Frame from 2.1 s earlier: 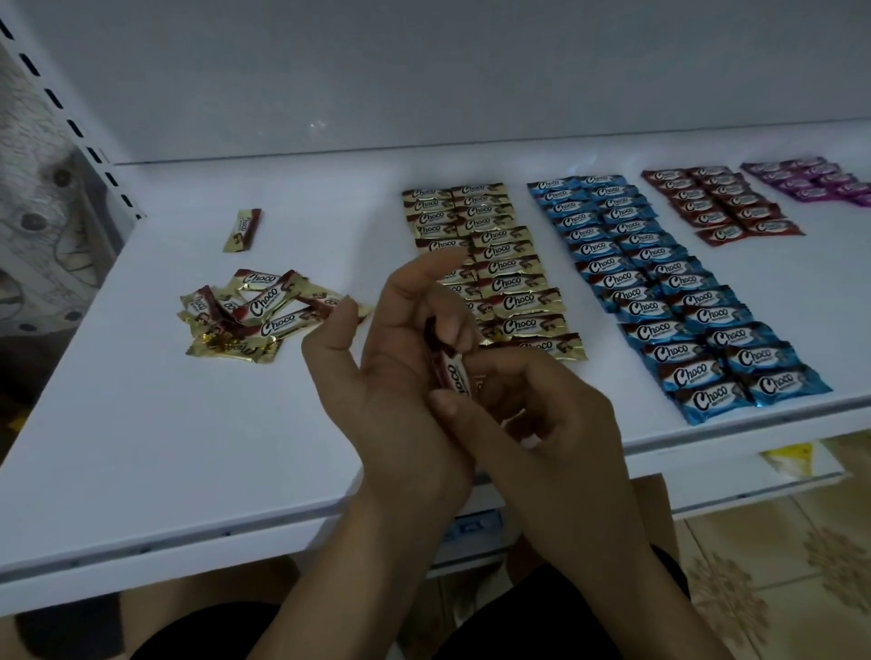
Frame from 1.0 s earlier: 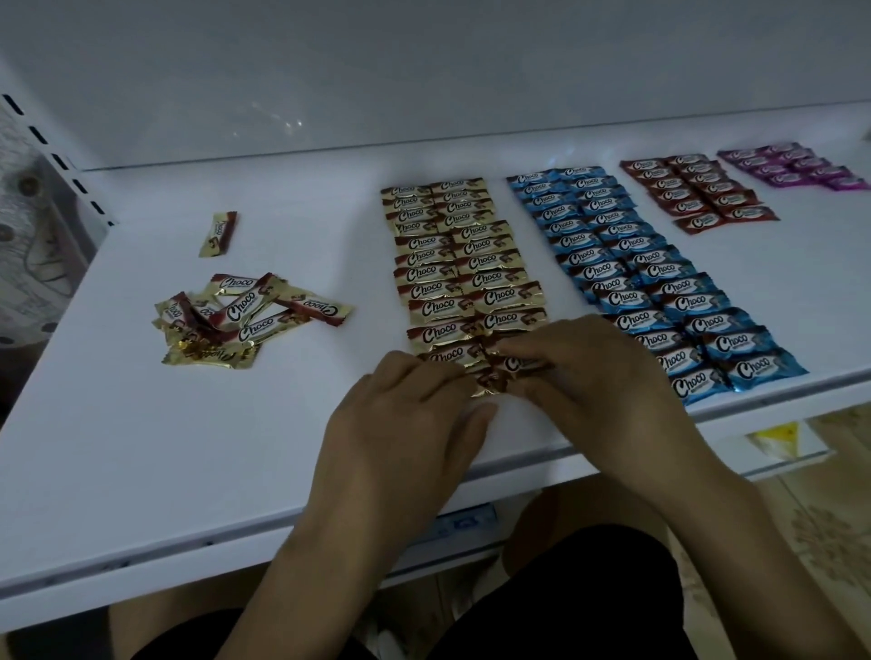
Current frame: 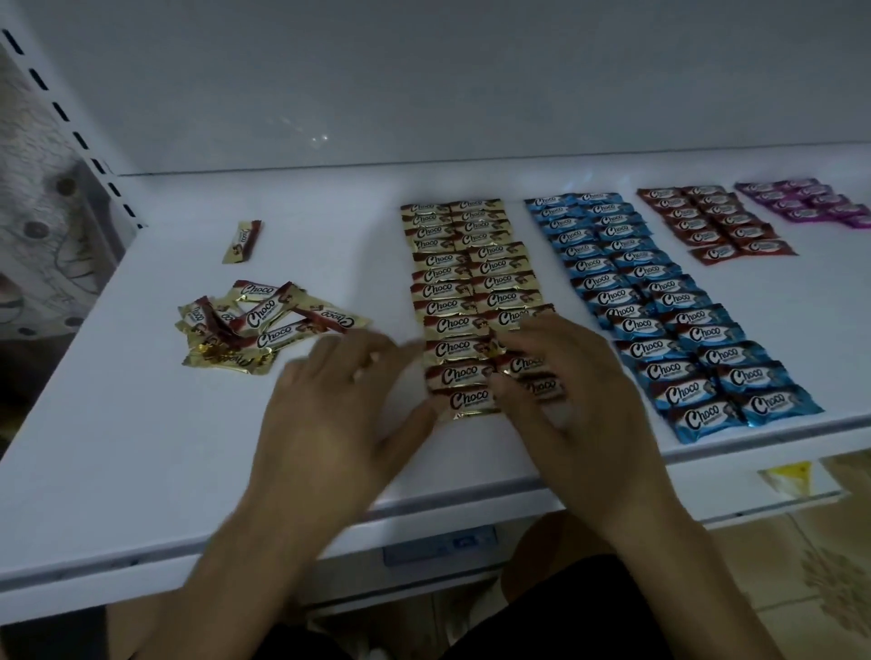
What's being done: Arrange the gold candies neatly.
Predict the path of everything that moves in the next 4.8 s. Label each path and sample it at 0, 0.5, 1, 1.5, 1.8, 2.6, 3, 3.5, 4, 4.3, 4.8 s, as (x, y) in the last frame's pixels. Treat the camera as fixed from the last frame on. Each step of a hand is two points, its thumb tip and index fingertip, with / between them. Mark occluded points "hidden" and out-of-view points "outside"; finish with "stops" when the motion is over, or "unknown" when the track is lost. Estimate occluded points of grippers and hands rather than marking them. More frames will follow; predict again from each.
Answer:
gold Choco candy: (538, 389) (517, 386) stops
bunch of gold Choco candies: (255, 327) (247, 294) (238, 280) (248, 282) (246, 260) (194, 223) (217, 226) (287, 264) (220, 221) (182, 206) (181, 198)
gold Choco candy: hidden hidden hidden hidden hidden (229, 238) (266, 189) (321, 234) (302, 217) (322, 195) (303, 189)
left hand: (438, 396)/(415, 339) (294, 309)/(251, 215) (298, 303)/(223, 201) (263, 277)/(259, 262) (271, 245)/(264, 253) (209, 205)/(220, 209) (233, 211)/(245, 221) (306, 266)/(309, 256) (240, 207)/(250, 215) (204, 195)/(216, 199) (186, 178)/(216, 215)
right hand: (499, 373)/(497, 333) (232, 233)/(262, 224) (211, 182)/(204, 223) (291, 235)/(273, 225) (273, 241)/(280, 208) (288, 217)/(288, 219) (314, 200)/(322, 168) (339, 235)/(317, 209) (313, 257)/(316, 229) (310, 237)/(332, 216) (292, 218)/(305, 220)

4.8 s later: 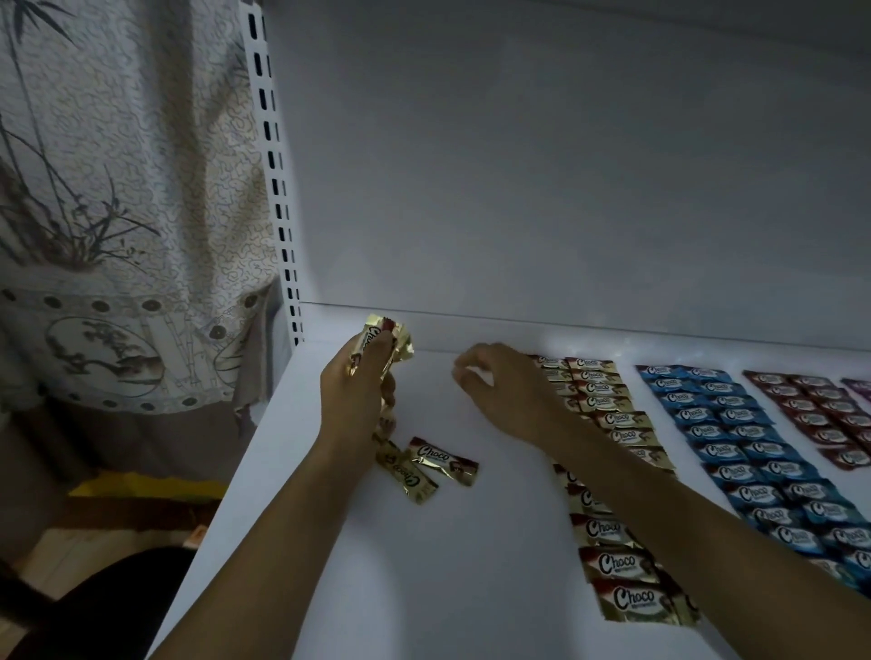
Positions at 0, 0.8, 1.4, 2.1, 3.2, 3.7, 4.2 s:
bunch of gold Choco candies: (381, 346) (347, 366) (354, 367) (389, 371) (390, 372) (427, 382) (418, 368)
gold Choco candy: hidden hidden hidden (428, 355) (486, 438) stops
left hand: (384, 328)/(396, 358) (340, 333)/(351, 352) (350, 339)/(357, 339) (392, 353)/(415, 363) (391, 345)/(405, 361) (442, 370)/(457, 390) (434, 351)/(453, 365)
right hand: (452, 366)/(453, 364) (399, 428)/(400, 412) (399, 373)/(398, 386) (407, 354)/(414, 350) (495, 368)/(486, 368) (417, 346)/(442, 368) (447, 350)/(429, 354)

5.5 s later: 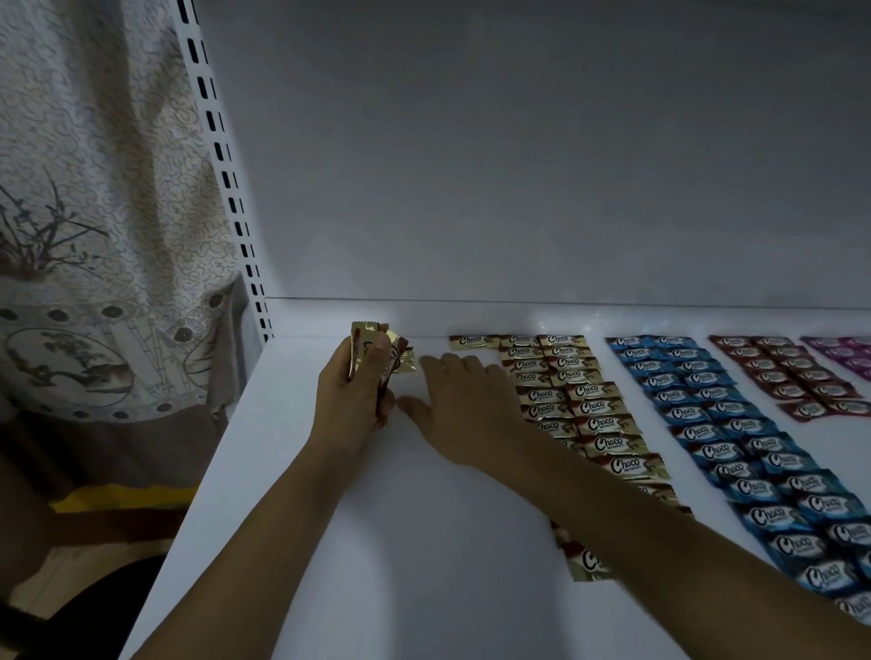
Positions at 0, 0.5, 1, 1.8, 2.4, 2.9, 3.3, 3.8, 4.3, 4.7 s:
bunch of gold Choco candies: (377, 354) (365, 351) (382, 354) (368, 350) (374, 353) (375, 352) (398, 350) (386, 355) stops
gold Choco candy: hidden hidden (396, 368) (453, 409) (460, 370) (472, 363) hidden hidden hidden hidden
gold Choco candy: hidden hidden hidden hidden hidden hidden (427, 358) (439, 348) (423, 367) (433, 375)
left hand: (379, 337)/(395, 346) (363, 334)/(383, 341) (385, 335)/(406, 341) (373, 338)/(381, 349) (378, 340)/(392, 349) (380, 339)/(393, 346) (395, 332)/(418, 333) (392, 336)/(413, 346) (393, 338)/(413, 349) (410, 357)/(410, 357)
right hand: (400, 393)/(425, 356) (429, 380)/(447, 350) (407, 336)/(407, 353) (464, 359)/(448, 350) (418, 411)/(425, 378) (433, 392)/(441, 362) (435, 341)/(432, 367) (462, 330)/(449, 334) (442, 372)/(430, 354) (447, 366)/(444, 346)

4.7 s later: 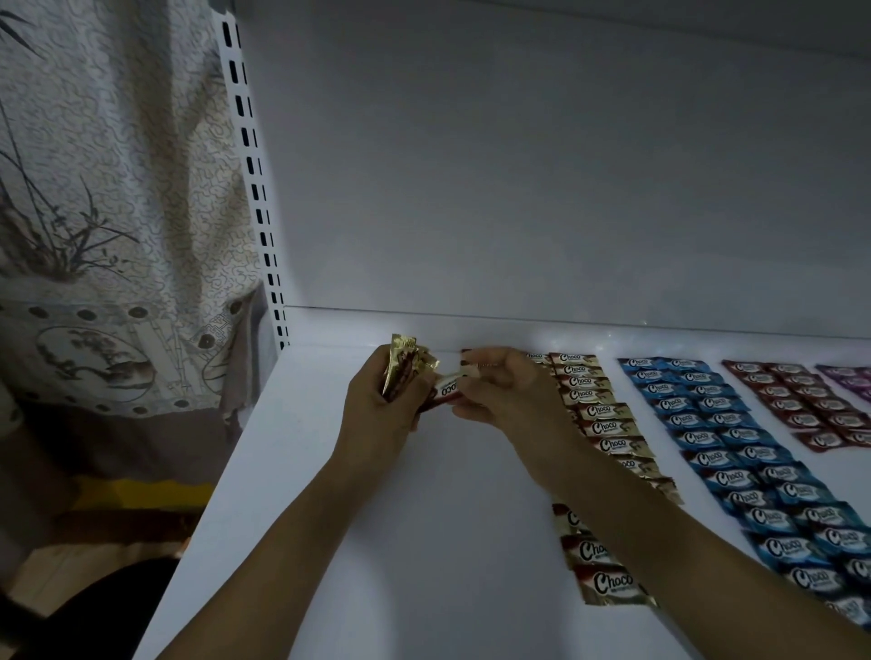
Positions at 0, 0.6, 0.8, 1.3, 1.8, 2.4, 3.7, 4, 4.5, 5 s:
bunch of gold Choco candies: (406, 366) (390, 365) (397, 369) (398, 369) (419, 376) (389, 370) (401, 370) (431, 390) (421, 377) (405, 376)
gold Choco candy: (448, 389) (477, 441) (497, 414) (486, 391) hidden hidden (493, 394) stops
gold Choco candy: hidden hidden hidden hidden (438, 390) (478, 399) (491, 406) (492, 407) stops
gold Choco candy: hidden hidden hidden hidden hidden hidden hidden (450, 394) (482, 388) (494, 447)
left hand: (425, 370)/(426, 370) (415, 361)/(413, 366) (421, 365)/(422, 372) (419, 366)/(423, 374) (426, 358)/(451, 352) (402, 360)/(420, 372) (419, 364)/(436, 374) (441, 360)/(479, 372) (433, 364)/(465, 379) (424, 367)/(431, 381)
right hand: (462, 380)/(460, 361) (469, 426)/(475, 414) (476, 444)/(471, 430) (462, 416)/(466, 386) (457, 366)/(448, 390) (491, 372)/(483, 377) (476, 430)/(483, 396) (462, 381)/(455, 392) (509, 368)/(501, 370) (503, 422)/(502, 418)

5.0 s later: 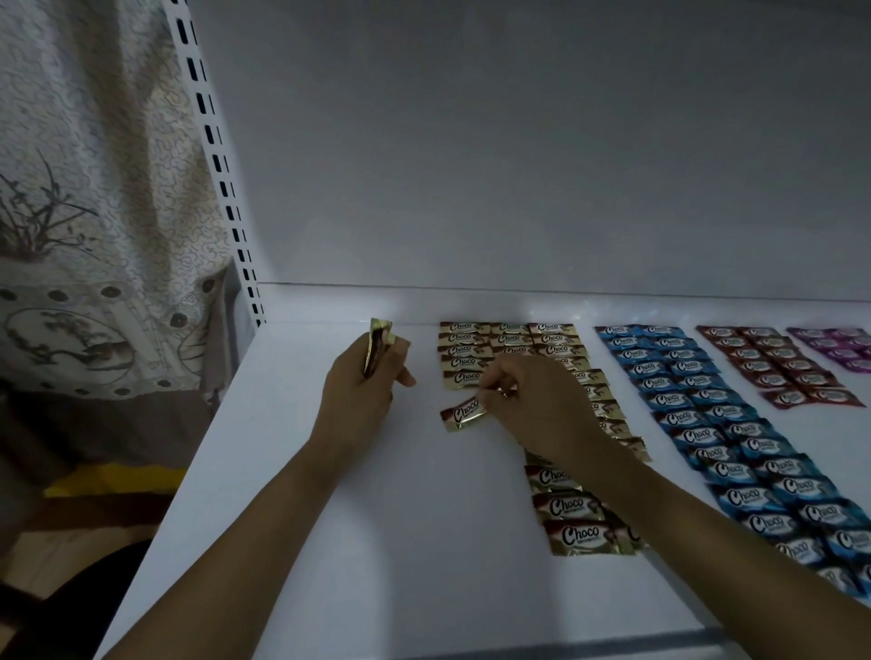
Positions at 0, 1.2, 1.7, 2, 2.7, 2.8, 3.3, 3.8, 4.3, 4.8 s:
bunch of gold Choco candies: (378, 347) (411, 354) (403, 351) (407, 359) (388, 345) (394, 348) (424, 367) hidden hidden hidden
gold Choco candy: (465, 412) (476, 395) stops
gold Choco candy: hidden (432, 376) (456, 372) (457, 372) (451, 442) (460, 435) (471, 410) stops
gold Choco candy: hidden hidden hidden hidden hidden hidden hidden (457, 379) (465, 389) (470, 445)
left hand: (397, 338)/(406, 352) (422, 338)/(454, 383) (425, 363)/(446, 357) (435, 371)/(450, 358) (384, 326)/(408, 374) (388, 327)/(414, 376) (423, 346)/(438, 375) (444, 344)/(442, 432) (458, 402)/(449, 398) (395, 334)/(410, 363)
right hand: (477, 390)/(477, 385) (458, 355)/(456, 358) (462, 386)/(458, 367) (473, 373)/(471, 355) (464, 441)/(441, 430) (440, 490)/(428, 464) (446, 461)/(432, 413) (486, 365)/(475, 372) (495, 375)/(485, 359) (486, 425)/(486, 410)

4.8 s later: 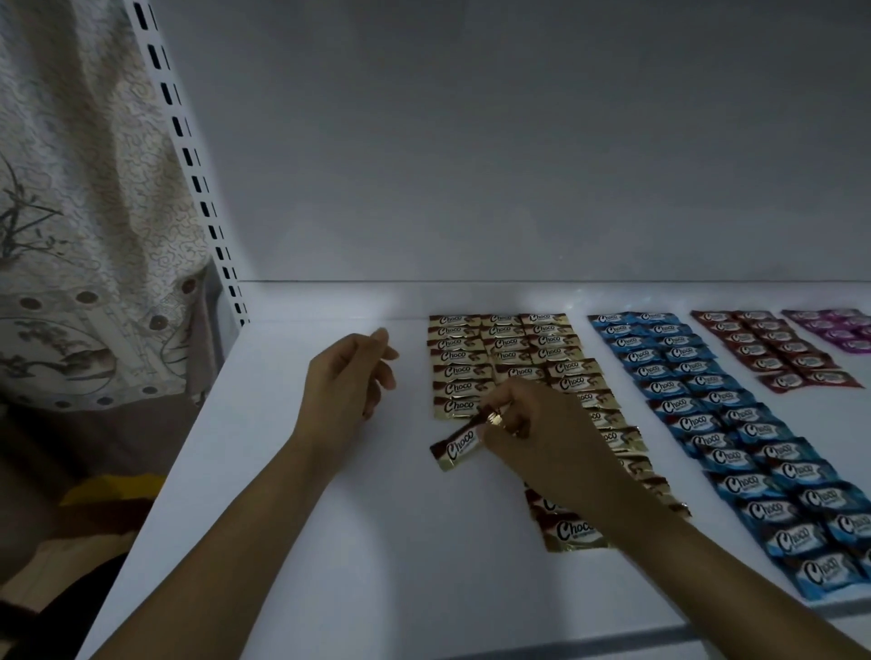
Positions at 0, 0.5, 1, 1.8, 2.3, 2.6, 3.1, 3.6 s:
gold Choco candy: hidden hidden (405, 426) (457, 370) (483, 435) (471, 447) (469, 451) (489, 447)
left hand: (380, 328)/(396, 359) (384, 322)/(414, 358) (351, 321)/(446, 330) (439, 363)/(443, 346) (471, 429)/(475, 407) (466, 428)/(470, 410) (474, 461)/(459, 436) (485, 452)/(483, 421)
right hand: (476, 420)/(476, 404) (438, 487)/(444, 462) (395, 412)/(409, 385) (479, 351)/(471, 338) (480, 431)/(469, 417) (466, 453)/(456, 435) (486, 459)/(474, 466) (554, 452)/(541, 446)

